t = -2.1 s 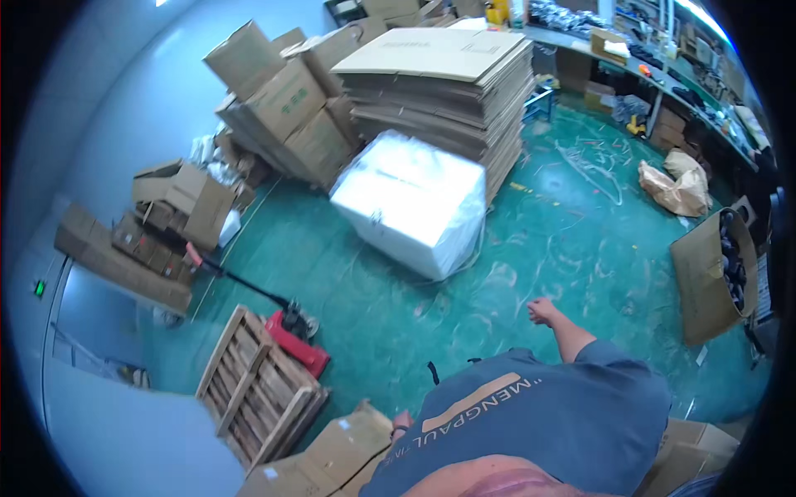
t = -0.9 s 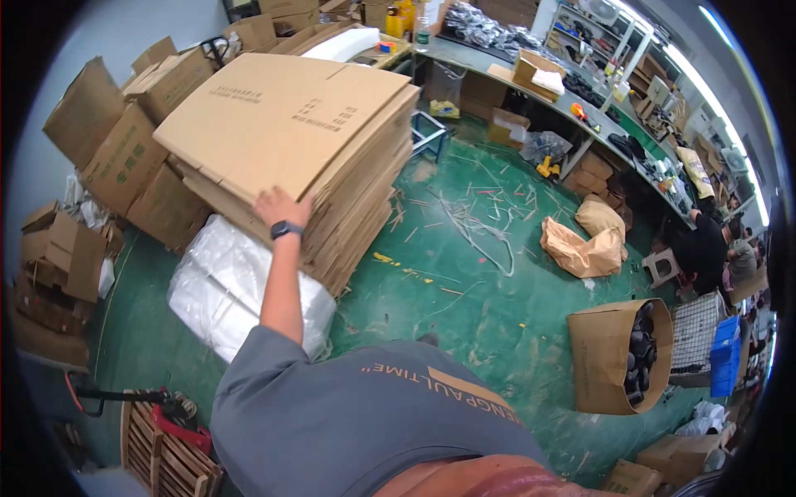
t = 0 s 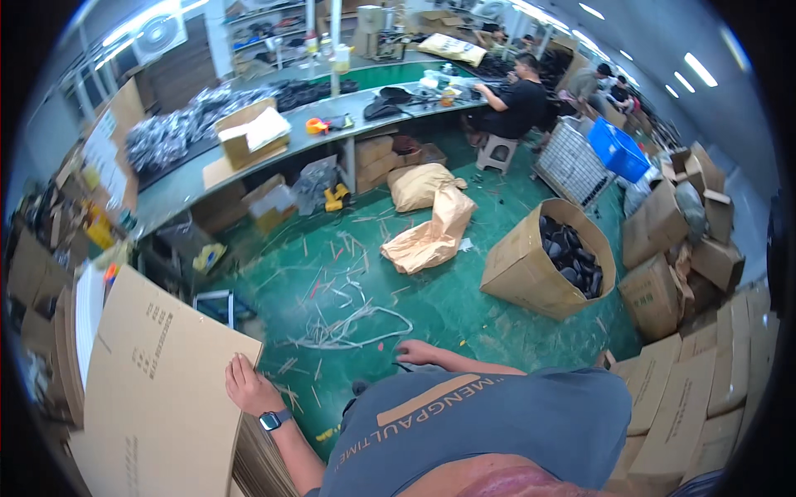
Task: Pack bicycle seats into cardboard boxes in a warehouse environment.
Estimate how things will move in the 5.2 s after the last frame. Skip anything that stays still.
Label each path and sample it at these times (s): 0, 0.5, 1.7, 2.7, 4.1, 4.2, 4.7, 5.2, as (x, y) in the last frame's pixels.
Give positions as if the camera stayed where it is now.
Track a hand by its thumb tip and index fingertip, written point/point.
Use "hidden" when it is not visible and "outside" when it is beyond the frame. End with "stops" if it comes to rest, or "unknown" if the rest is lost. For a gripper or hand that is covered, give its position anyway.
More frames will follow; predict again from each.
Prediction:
large brown cardboard box: (162, 398) (158, 337) (212, 280) (188, 277) (182, 314) (184, 320) (180, 324) (169, 319)
left hand: (249, 375)/(239, 362) (226, 271)/(221, 266) (166, 280)/(171, 282) (198, 275)/(197, 300) (215, 302)/(214, 334) (215, 304)/(206, 334) (173, 245)/(187, 271) (194, 327)/(184, 350)
right hand: (395, 360)/(394, 352) (225, 258)/(206, 249) (160, 107)/(156, 114) (135, 180)/(134, 190) (95, 263)/(100, 259) (96, 269)/(100, 268) (140, 271)/(129, 289) (106, 317)/(101, 321)

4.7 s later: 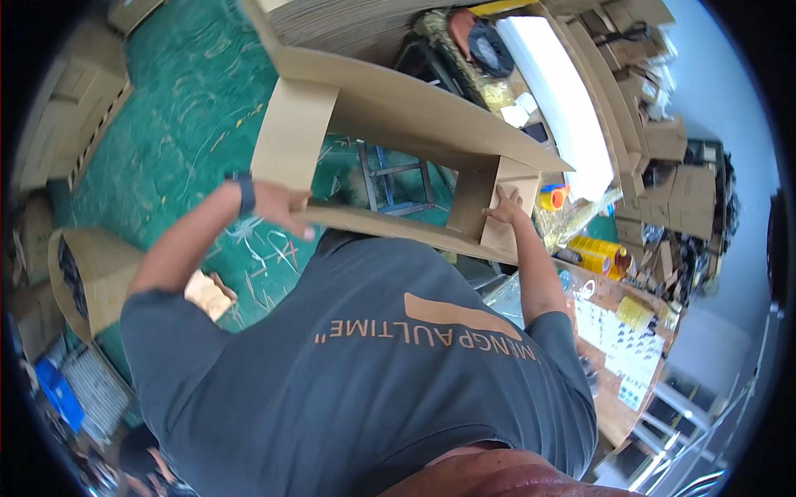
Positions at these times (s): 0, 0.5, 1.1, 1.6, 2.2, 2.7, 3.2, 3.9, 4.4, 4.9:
large brown cardboard box: (398, 155) (393, 148) (416, 159) (414, 165) (401, 159) (393, 159) (405, 161) (403, 159) (403, 159) (390, 167)
blue and orange tape dispenser: (552, 195) (552, 195) (552, 195) (557, 195) (457, 92) (451, 111) (406, 219) (502, 315) (446, 203) (314, 96)
left hand: (310, 232)/(303, 204) (309, 139)/(313, 103) (385, 156)/(395, 113) (395, 151)/(411, 103) (403, 155)/(418, 103) (402, 151)/(416, 99) (405, 149)/(422, 100) (468, 247)/(472, 252) (362, 142)/(376, 115) (259, 112)/(262, 110)
right hand: (482, 212)/(502, 184) (483, 101)/(489, 90) (450, 170)/(461, 151) (550, 190)/(559, 192) (456, 74)/(461, 82) (449, 95)/(456, 103) (390, 228)/(404, 222) (460, 325)/(489, 306) (439, 235)/(442, 205) (325, 121)/(316, 106)

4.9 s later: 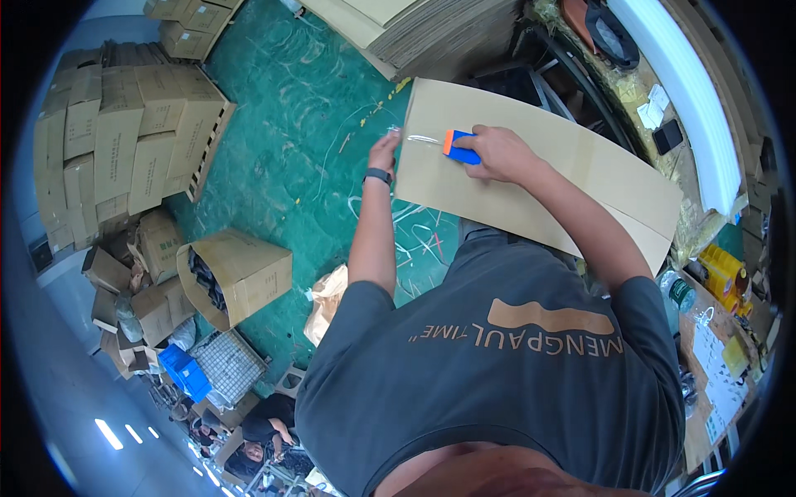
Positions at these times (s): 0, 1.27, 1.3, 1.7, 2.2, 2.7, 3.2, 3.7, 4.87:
large brown cardboard box: (535, 168) (557, 186) (560, 185) (560, 189) (555, 181) (592, 218) (610, 188) (607, 202) (621, 336)
blue and orange tape dispenser: (463, 147) (704, 261) (706, 263) (670, 236) (703, 208) (703, 208) (703, 208) (703, 208) hidden
left hand: (395, 133)/(396, 129) (606, 186)/(588, 154) (604, 184)/(587, 153) (590, 181)/(573, 149) (446, 128)/(400, 123) (445, 89)/(438, 93) (418, 49)/(441, 52) (510, 82)/(529, 94) (544, 335)/(547, 326)
right hand: (476, 166)/(463, 146) (691, 267)/(690, 253) (697, 270)/(697, 258) (655, 233)/(657, 226) (676, 216)/(675, 216) (710, 350)/(706, 346) (617, 405)/(620, 386) (636, 321)/(631, 299) (443, 385)/(443, 378)

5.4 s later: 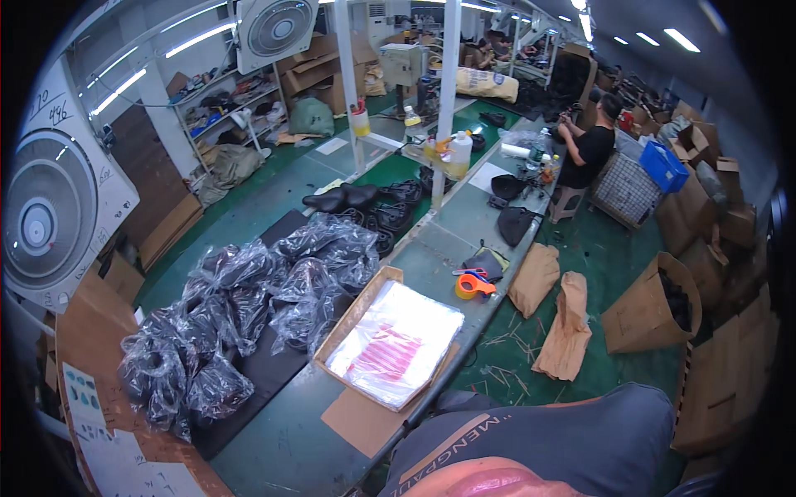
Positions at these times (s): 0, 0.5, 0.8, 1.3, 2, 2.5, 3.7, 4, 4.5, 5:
cardboard tray of plastic bags: (388, 342) (388, 342) (388, 342) (388, 342) (388, 342) (400, 333) (388, 354) (372, 363) (344, 378) (349, 379)
black bicycle seat: (379, 239) (379, 239) (379, 239) (379, 239) (379, 239) (379, 239) (428, 270) (424, 294) (439, 352) (439, 347)
left hand: (403, 428)/(401, 433) (394, 424)/(391, 430) (401, 408)/(396, 416) (415, 393)/(409, 403) (417, 357)/(412, 370) (408, 362)/(400, 363) (342, 381)/(338, 392) (322, 393)/(322, 405) (287, 397)/(281, 399) (398, 344)/(390, 346)
right hand: (609, 439)/(601, 439) (601, 454)/(594, 454) (585, 439)/(578, 440) (506, 421)/(501, 425) (526, 372)/(524, 376) (468, 276)/(464, 272) (442, 250)/(438, 273) (444, 275)/(442, 299) (455, 337)/(457, 351) (455, 365)/(462, 334)

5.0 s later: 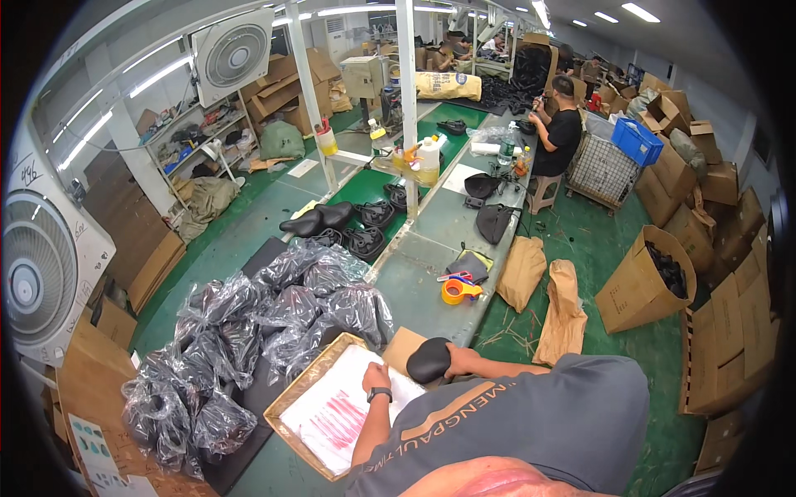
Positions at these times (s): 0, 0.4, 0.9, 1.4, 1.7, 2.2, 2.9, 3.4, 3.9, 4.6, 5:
black bicycle seat: (430, 359) (447, 357) (442, 353) (369, 358) (360, 360) (369, 357) (236, 401) (221, 422) stops
black bicycle seat: (363, 242) (363, 242) (363, 242) (363, 242) (363, 242) (363, 242) (363, 242) (370, 261) (439, 330) (424, 332) (358, 365)
clear plastic bag with red print: hidden hidden (347, 411) (349, 413) (352, 410) (350, 361) (237, 399) (222, 424) stops
left hand: (387, 365)/(380, 368) (381, 384)/(378, 391) (375, 381)/(377, 384) (377, 394)/(380, 392) (337, 434)/(341, 427) (361, 362)/(362, 358) (260, 367)/(258, 364) (388, 379)/(380, 384) (377, 368)/(373, 369) (373, 390)/(380, 388) (378, 397)/(381, 394)
right hand: (447, 375)/(449, 343) (449, 366)/(450, 370) (448, 369)/(453, 373) (396, 380)/(385, 376) (380, 373)/(381, 380) (401, 379)/(380, 354) (365, 245)/(368, 241) (382, 241)/(375, 262) (458, 317)/(451, 337) (451, 350)/(442, 354) (395, 385)/(381, 382)

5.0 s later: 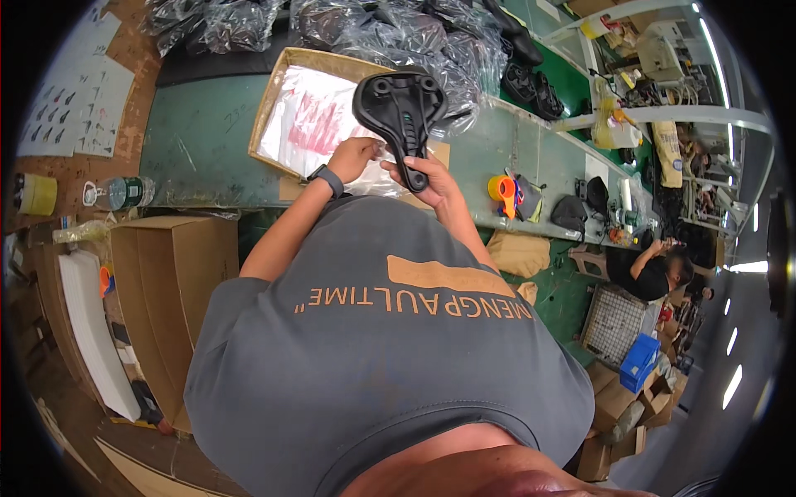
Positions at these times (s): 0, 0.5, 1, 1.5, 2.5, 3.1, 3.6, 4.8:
black bicycle seat: (400, 112) (440, 102) (422, 124) (233, 31) (199, 110) stops
black bicycle seat: (520, 83) (520, 83) (520, 83) (520, 83) (459, 183) (455, 210) (440, 133) (440, 100)
clear plastic bag with red print: (336, 130) (343, 130) (428, 90) (237, 24) (199, 116) stops
clear plastic bag with red print: hidden hidden hidden (339, 131) (339, 131) (339, 131) (338, 132) (456, 70)
left hand: (377, 147)/(380, 149) (274, 123)/(283, 120) (423, 50)/(428, 49) outside (394, 138)/(388, 137) (383, 135)/(379, 144) (384, 146)/(383, 147) (471, 78)/(473, 75)
right hand: (409, 159)/(402, 143) (434, 146)/(419, 141) (457, 131)/(439, 128) (525, 77)/(518, 81) (474, 186)/(456, 189) (449, 229)/(462, 225) (442, 179)/(432, 167) (444, 142)/(468, 113)

